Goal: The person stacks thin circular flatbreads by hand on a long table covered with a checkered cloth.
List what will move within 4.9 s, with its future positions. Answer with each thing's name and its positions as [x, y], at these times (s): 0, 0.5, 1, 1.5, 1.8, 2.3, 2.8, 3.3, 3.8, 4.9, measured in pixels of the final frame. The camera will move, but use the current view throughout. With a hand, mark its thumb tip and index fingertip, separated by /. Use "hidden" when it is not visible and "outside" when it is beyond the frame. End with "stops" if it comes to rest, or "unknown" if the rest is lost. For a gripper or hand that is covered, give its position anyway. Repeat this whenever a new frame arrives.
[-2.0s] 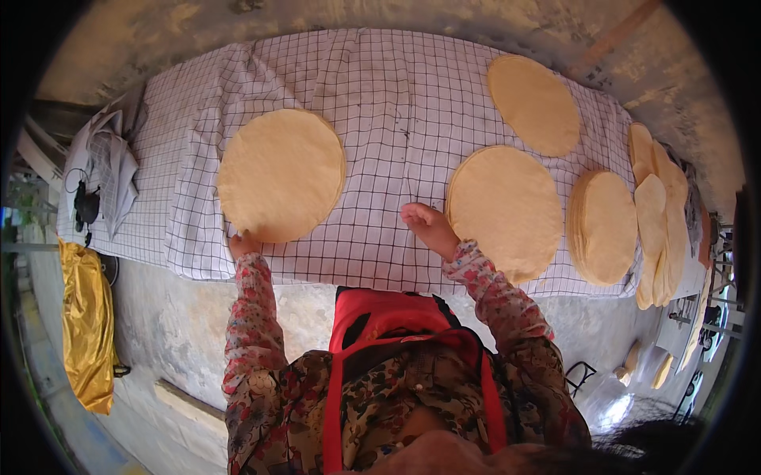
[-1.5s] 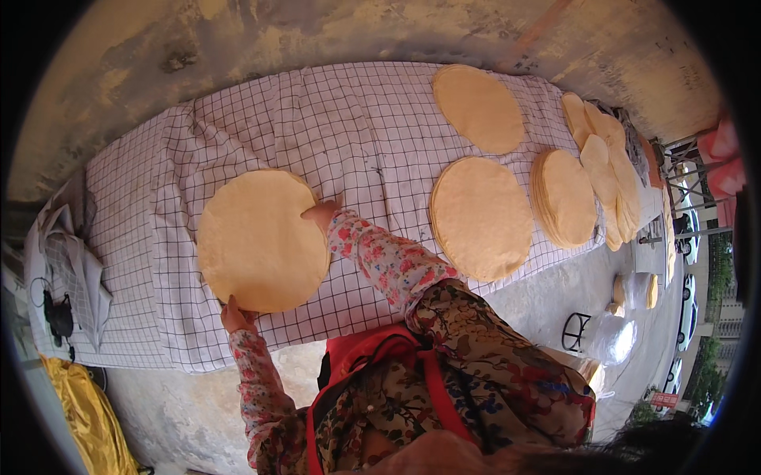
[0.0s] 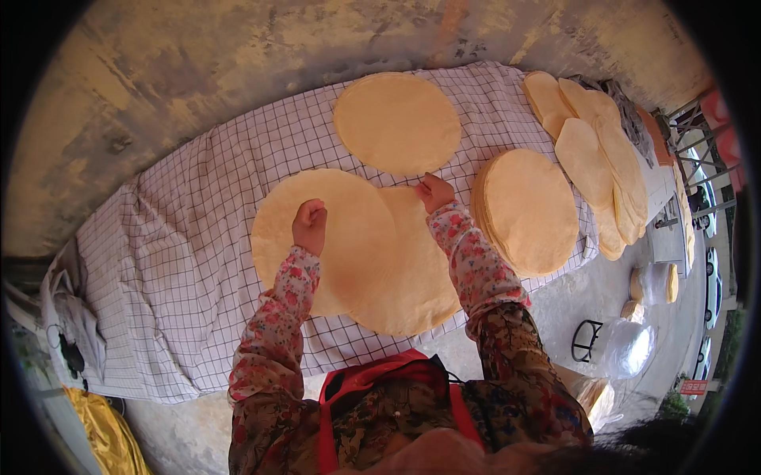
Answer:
stack of round flatbreads: [397, 123] [388, 129] [392, 120] [347, 179] [354, 177] [372, 190] [362, 182] [365, 181] [373, 179] [377, 173]
left hand: [324, 211]/[320, 203] [354, 141]/[350, 147] [355, 116]/[356, 117] [313, 224]/[308, 205] [298, 199]/[300, 193] [336, 229]/[337, 225] [316, 216]/[321, 212] [327, 223]/[325, 210] [326, 221]/[321, 209] [339, 216]/[342, 215]
right hand: [416, 187]/[419, 184] [423, 174]/[423, 180] [405, 175]/[402, 182] [417, 187]/[413, 179] [420, 148]/[411, 139] [433, 200]/[428, 193] [336, 204]/[339, 190] [324, 204]/[327, 204] [327, 201]/[333, 201] [338, 206]/[337, 197]

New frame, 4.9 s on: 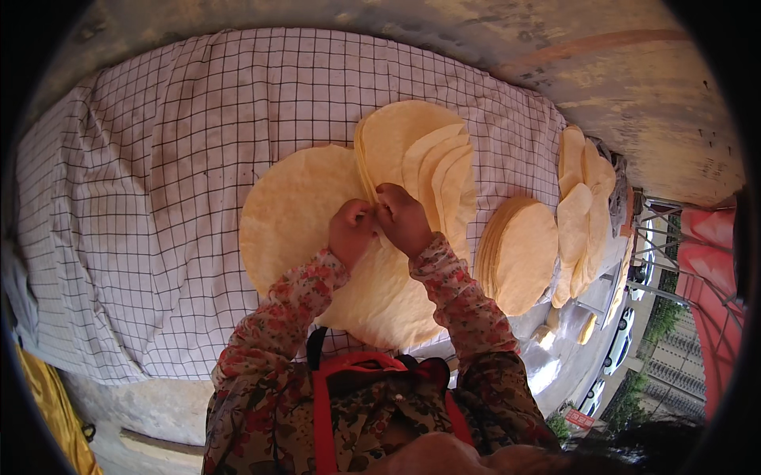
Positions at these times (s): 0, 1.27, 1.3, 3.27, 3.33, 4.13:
stack of round flatbreads: [416, 169] [506, 134] [514, 127] [520, 260] stops
left hand: [371, 212]/[373, 211] [605, 148]/[601, 136] [612, 153]/[607, 143] [514, 334]/[513, 332] [524, 329]/[524, 327] [546, 240]/[543, 240]
right hand: [379, 205]/[380, 193] [601, 191]/[598, 180] [601, 189]/[599, 177] [495, 376]/[487, 375] [501, 371]/[493, 371] [577, 285]/[574, 286]

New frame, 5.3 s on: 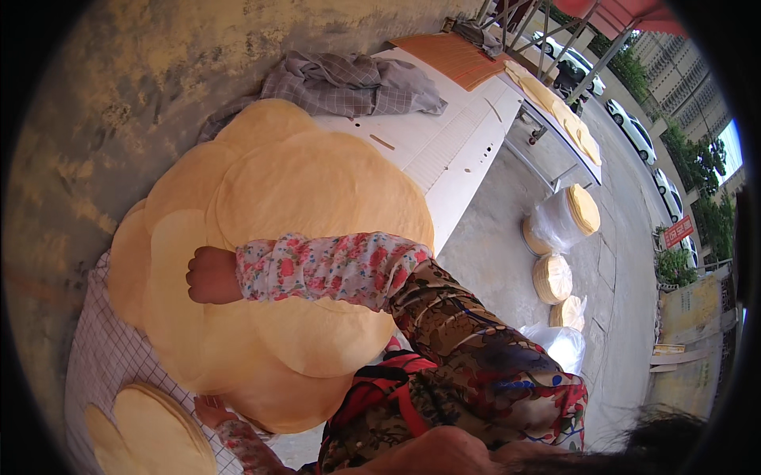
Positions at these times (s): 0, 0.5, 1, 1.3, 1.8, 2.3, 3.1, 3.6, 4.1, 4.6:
bunch of thin round flatbreads: [196, 303] [329, 120] [268, 175] [275, 195] [286, 178] [287, 182] [323, 77] [292, 197] [321, 59] [298, 198]
left hand: [194, 395]/[195, 389] [255, 294]/[253, 292] [257, 255]/[258, 258] [258, 251]/[258, 252] [296, 260]/[298, 261] [290, 247]/[290, 251] [283, 271]/[275, 272] [286, 267]/[288, 271] [284, 267]/[287, 272] [284, 261]/[289, 265]
right hand: [210, 293]/[212, 289] [371, 72]/[364, 69] [271, 222]/[270, 220] [290, 239]/[287, 235] [300, 167]/[301, 164] [304, 220]/[301, 219] [342, 29]/[338, 30] [302, 233]/[304, 232] [353, 27]/[350, 27] [300, 251]/[302, 248]

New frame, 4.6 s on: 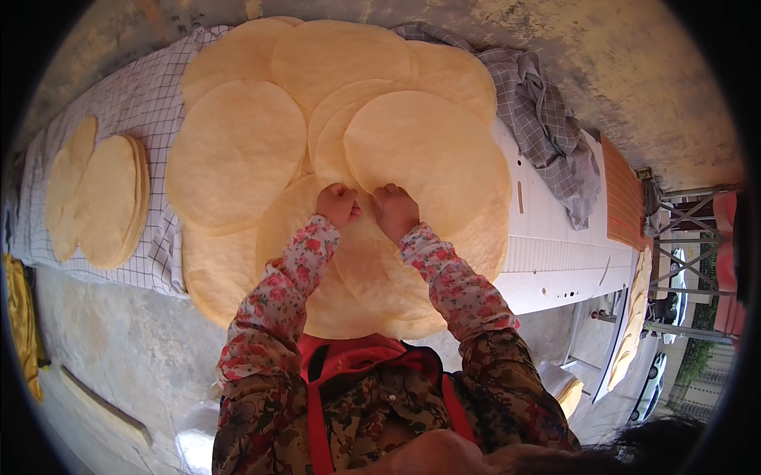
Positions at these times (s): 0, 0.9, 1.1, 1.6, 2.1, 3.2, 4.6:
bunch of thin round flatbreads: [421, 160] [437, 167] [515, 177] [480, 177] [474, 190] [413, 199] [578, 185]
left hand: [355, 191]/[354, 198] [350, 180]/[350, 181] [335, 212]/[335, 213] [334, 217]/[342, 219] [394, 230]/[397, 228] [336, 247]/[334, 245] [331, 218]/[335, 222]
right hand: [376, 200]/[379, 199] [440, 176]/[437, 182] [573, 193]/[565, 189] [437, 202]/[437, 193] [528, 208]/[519, 200] [379, 247]/[379, 242] [602, 175]/[591, 172]

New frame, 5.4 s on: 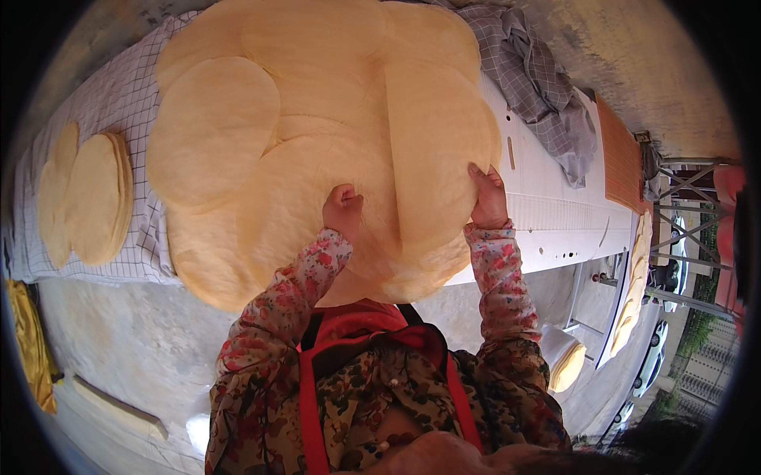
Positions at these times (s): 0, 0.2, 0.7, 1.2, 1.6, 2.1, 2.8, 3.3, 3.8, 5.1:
bunch of thin round flatbreads: [440, 154] [524, 161] [448, 154] [442, 166] [554, 169] [439, 177] [531, 170] [449, 192] [487, 176] [404, 197]
left hand: [358, 198]/[351, 191] [362, 186]/[355, 191] [376, 203]/[374, 203] [373, 201]/[377, 202] [358, 200]/[362, 202] [368, 202]/[371, 206] [365, 204]/[371, 209] [354, 204]/[360, 202] [327, 231]/[314, 219] [343, 170]/[345, 172]
right hand: [474, 167]/[470, 151] [588, 178]/[582, 161] [419, 194]/[420, 187] [409, 195]/[409, 198] [598, 171]/[587, 164] [387, 211]/[391, 203] [475, 188]/[477, 174] [462, 202]/[458, 200] [426, 206]/[429, 198] [410, 220]/[402, 207]

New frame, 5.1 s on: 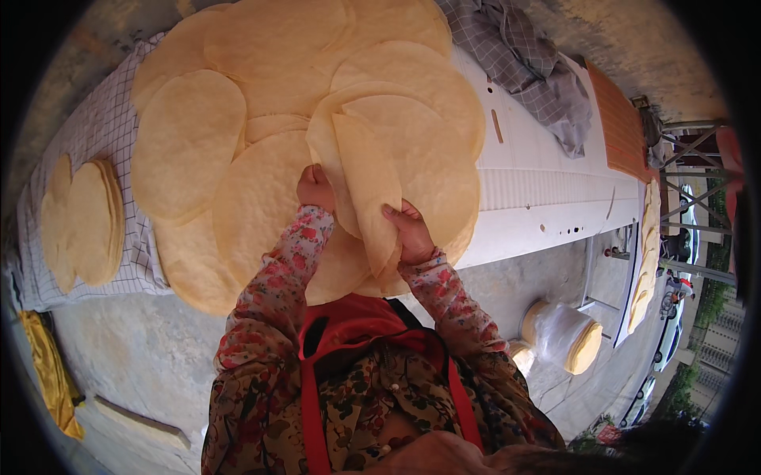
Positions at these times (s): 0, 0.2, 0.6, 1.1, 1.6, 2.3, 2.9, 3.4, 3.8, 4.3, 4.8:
bunch of thin round flatbreads: [378, 184] [477, 187] [528, 116] [384, 154] [425, 160] [293, 197] [366, 200] [336, 200] [318, 203] [423, 177] [317, 209]
left hand: [317, 165]/[321, 167] [308, 172]/[315, 181] [331, 172]/[328, 169] [336, 197]/[340, 198] [232, 243]/[218, 237] [254, 251]/[255, 247] [235, 226]/[226, 214] [253, 228]/[251, 230] [263, 244]/[261, 236] [236, 236]/[233, 233] [278, 267]/[279, 245]
right hand: [387, 207]/[378, 195] [538, 200]/[523, 184] [471, 144]/[469, 136] [339, 211]/[339, 191] [409, 167]/[410, 169] [254, 253]/[258, 240] [432, 217]/[420, 198] [293, 235]/[294, 233] [280, 242]/[285, 239] [367, 207]/[366, 187] [275, 233]/[280, 235]

